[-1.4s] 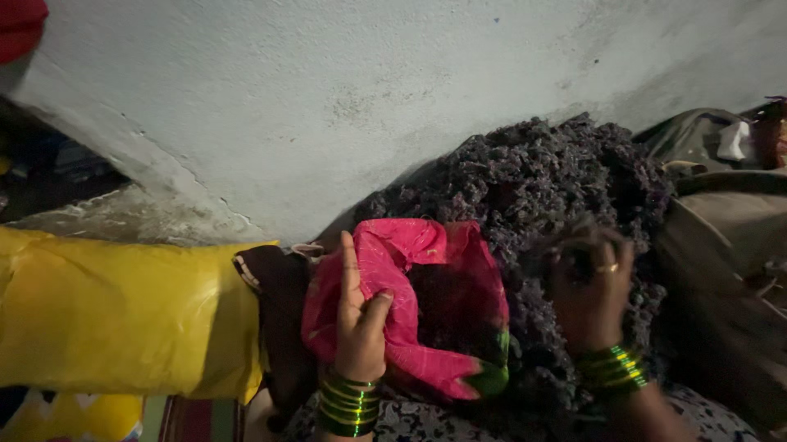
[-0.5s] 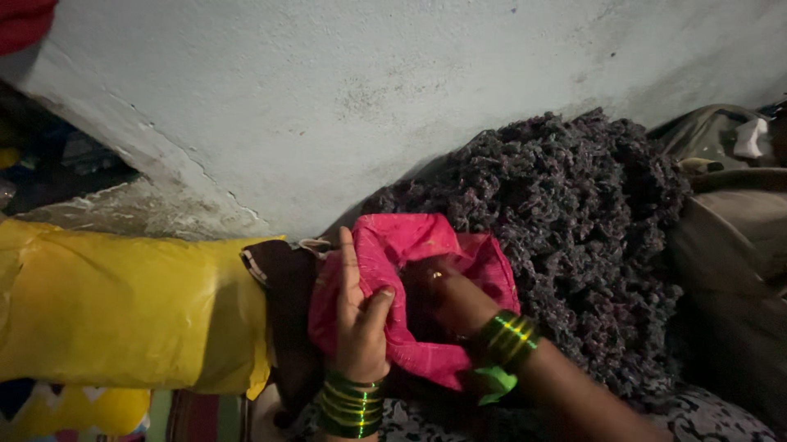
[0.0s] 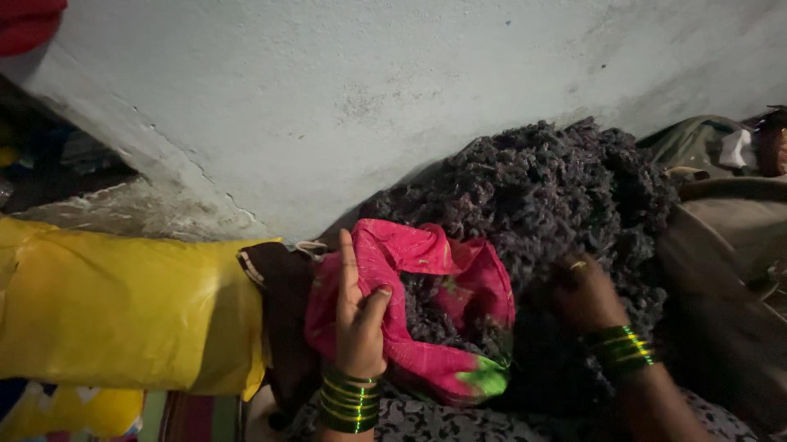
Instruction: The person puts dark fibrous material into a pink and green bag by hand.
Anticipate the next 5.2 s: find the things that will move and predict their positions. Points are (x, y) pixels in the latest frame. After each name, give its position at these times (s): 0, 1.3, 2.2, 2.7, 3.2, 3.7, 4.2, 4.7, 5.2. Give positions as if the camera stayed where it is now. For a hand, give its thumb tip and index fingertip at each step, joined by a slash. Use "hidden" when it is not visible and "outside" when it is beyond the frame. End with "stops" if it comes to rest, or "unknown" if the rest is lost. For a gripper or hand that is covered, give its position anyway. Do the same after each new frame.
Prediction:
handful of dark fibre: (556, 273) (439, 311) (414, 288) hidden hidden hidden hidden hidden hidden
handful of dark fibre: hidden hidden hidden (549, 237) (570, 243) (424, 324) (422, 323) hidden hidden
right hand: (550, 279)/(551, 257) (463, 319)/(463, 288) (405, 316)/(393, 308) (530, 272)/(534, 244) (584, 255)/(599, 233) (446, 369)/(430, 356) (438, 352)/(414, 350) (466, 323)/(451, 308) (478, 308)/(462, 284)

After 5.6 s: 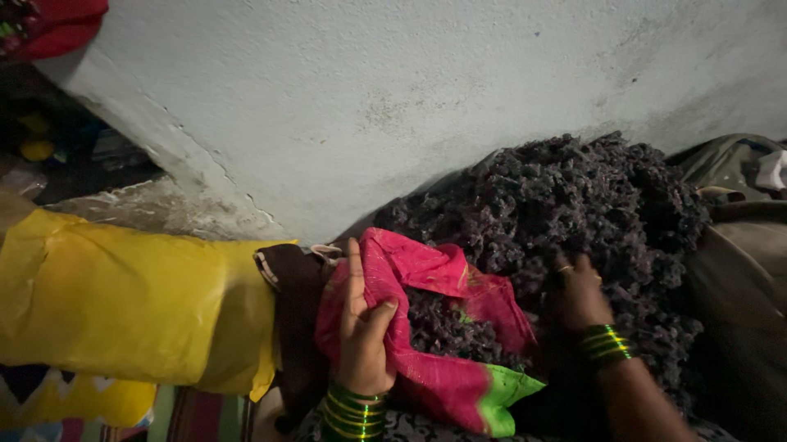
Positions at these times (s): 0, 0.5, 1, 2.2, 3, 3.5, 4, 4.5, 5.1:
pink and green cloth bag: (424, 331) (425, 328) (413, 326) (420, 325) (439, 332) (432, 333) (436, 319) stops
handful of dark fibre: (561, 260) (614, 247) (427, 310) (426, 312) hidden hidden hidden hidden hidden
handful of dark fibre: hidden hidden hidden hidden hidden hidden hidden (548, 239) (614, 263)
left hand: (394, 303)/(358, 241) (397, 302)/(358, 238) (400, 307)/(359, 243) (397, 309)/(352, 240) (414, 307)/(377, 237) (387, 296)/(363, 239) (386, 317)/(410, 296) (377, 294)/(370, 246) (399, 305)/(378, 241)
right hand: (556, 291)/(553, 257) (629, 264)/(633, 246) (421, 314)/(417, 305) (415, 343)/(411, 330) (544, 294)/(538, 250) (500, 279)/(499, 268) (501, 230)/(489, 222) (536, 266)/(537, 239) (607, 289)/(609, 276)

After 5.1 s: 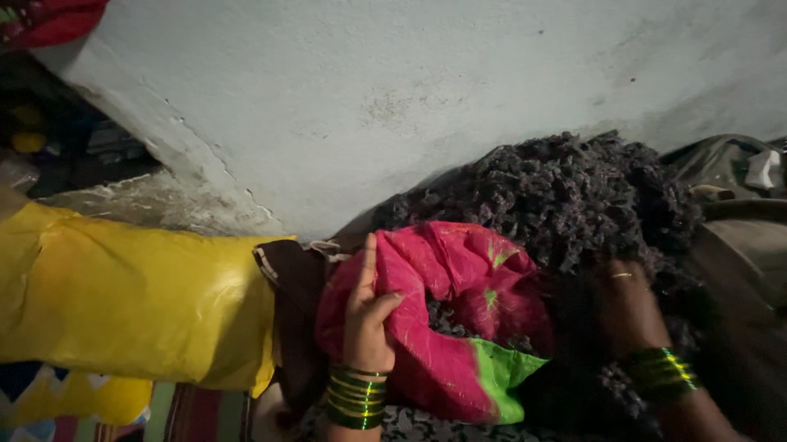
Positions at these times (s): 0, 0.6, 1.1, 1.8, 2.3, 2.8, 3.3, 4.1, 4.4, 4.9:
pink and green cloth bag: (437, 319) (423, 310) (413, 310) (431, 323) (425, 315) (420, 308) (416, 312) (434, 332) stops
handful of dark fibre: hidden hidden hidden (566, 308) (497, 320) hidden hidden hidden hidden hidden
left hand: (398, 301)/(376, 239) (399, 346)/(395, 247) (374, 333)/(367, 234) (394, 328)/(390, 239) (401, 333)/(392, 236) (382, 343)/(368, 240) (368, 335)/(355, 235) (387, 290)/(375, 261) (419, 293)/(420, 279) (382, 285)/(363, 236)
right hand: (594, 286)/(596, 272) (403, 290)/(397, 280) (434, 347)/(428, 326) (558, 344)/(556, 323) (509, 328)/(497, 305) (417, 293)/(404, 264) (454, 308)/(437, 281) (510, 328)/(506, 316) (497, 356)/(489, 347) (507, 325)/(495, 333)

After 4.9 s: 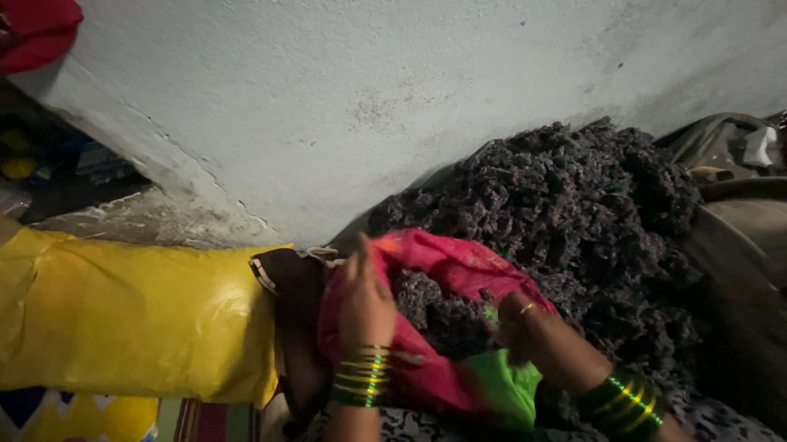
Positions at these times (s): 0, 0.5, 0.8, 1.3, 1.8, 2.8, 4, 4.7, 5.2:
pink and green cloth bag: (437, 327) (433, 319) (404, 278) (389, 210) (452, 295) (439, 307) (425, 272) (411, 283) (421, 282)
handful of dark fibre: hidden hidden hidden hidden hidden (640, 265) (409, 265) hidden hidden
left hand: (380, 286)/(359, 238) (341, 257)/(315, 208) (279, 186)/(251, 118) (230, 71)/outside (388, 240)/(370, 180) (380, 286)/(389, 266) (368, 268)/(337, 211) (365, 267)/(333, 210) (362, 265)/(333, 212)
right hand: (508, 321)/(497, 329) (510, 334)/(495, 330) (541, 314)/(526, 299) (532, 340)/(524, 326) (550, 394)/(541, 392) (621, 277)/(637, 261) (385, 300)/(367, 284) (516, 289)/(521, 267) (501, 234)/(498, 236)

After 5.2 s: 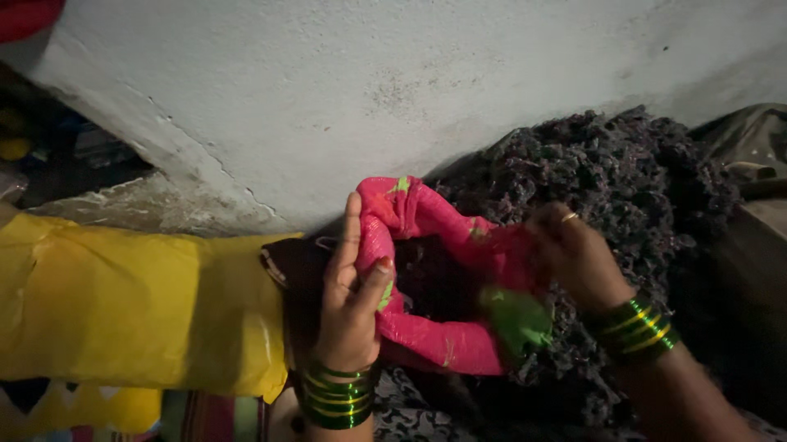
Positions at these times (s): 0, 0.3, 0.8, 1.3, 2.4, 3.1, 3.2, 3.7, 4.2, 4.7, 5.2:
handful of dark fibre: hidden hidden hidden hidden hidden (631, 285) (624, 275) (635, 235) (424, 266) (416, 255) (417, 280)
left hand: (389, 264)/(355, 201) (390, 262)/(353, 197) (389, 263)/(358, 199) (392, 265)/(362, 199) (375, 273)/(353, 204) (378, 273)/(349, 204) (380, 273)/(353, 204) (381, 271)/(359, 202) (379, 276)/(356, 203) (374, 276)/(355, 205) (380, 274)/(358, 207)
right hand: (535, 229)/(531, 230) (560, 238)/(555, 242) (592, 271)/(599, 261) (623, 281)/(622, 256) (405, 319)/(382, 300) (626, 310)/(629, 275) (600, 309)/(618, 269) (626, 284)/(640, 229) (419, 258)/(410, 244) (409, 307)/(386, 283) (412, 330)/(389, 306)

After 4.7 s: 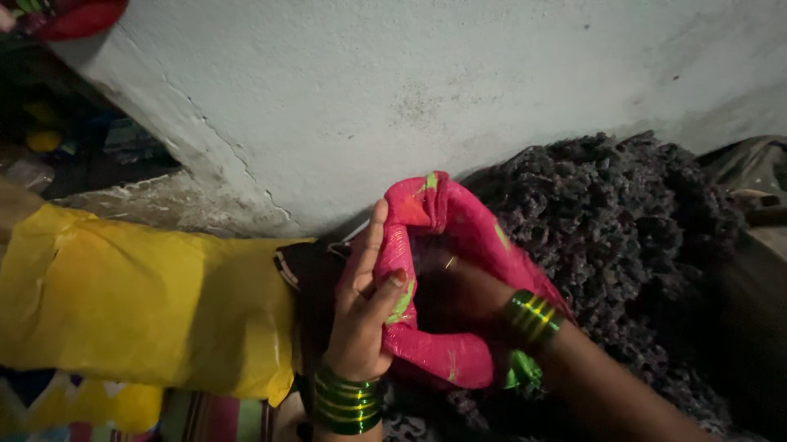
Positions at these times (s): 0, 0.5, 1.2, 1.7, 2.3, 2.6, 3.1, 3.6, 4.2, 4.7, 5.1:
pink and green cloth bag: (461, 285) (473, 299) (466, 292) (470, 296) (460, 294) (471, 297) (466, 294) (466, 281) (463, 291) stops
handful of dark fibre: (433, 260) (433, 284) hidden hidden hidden hidden hidden hidden hidden hidden hidden
handful of dark fibre: hidden hidden hidden hidden (616, 311) (618, 329) (598, 294) (428, 243) hidden hidden hidden
right hand: (424, 311)/(402, 286) (426, 335)/(403, 309) (557, 299)/(550, 285) (586, 324)/(584, 305) (596, 330)/(611, 298) (601, 341)/(610, 313) (607, 314)/(599, 274) (404, 254)/(395, 234) (395, 323)/(376, 297) (393, 297)/(390, 279) (392, 318)/(378, 279)

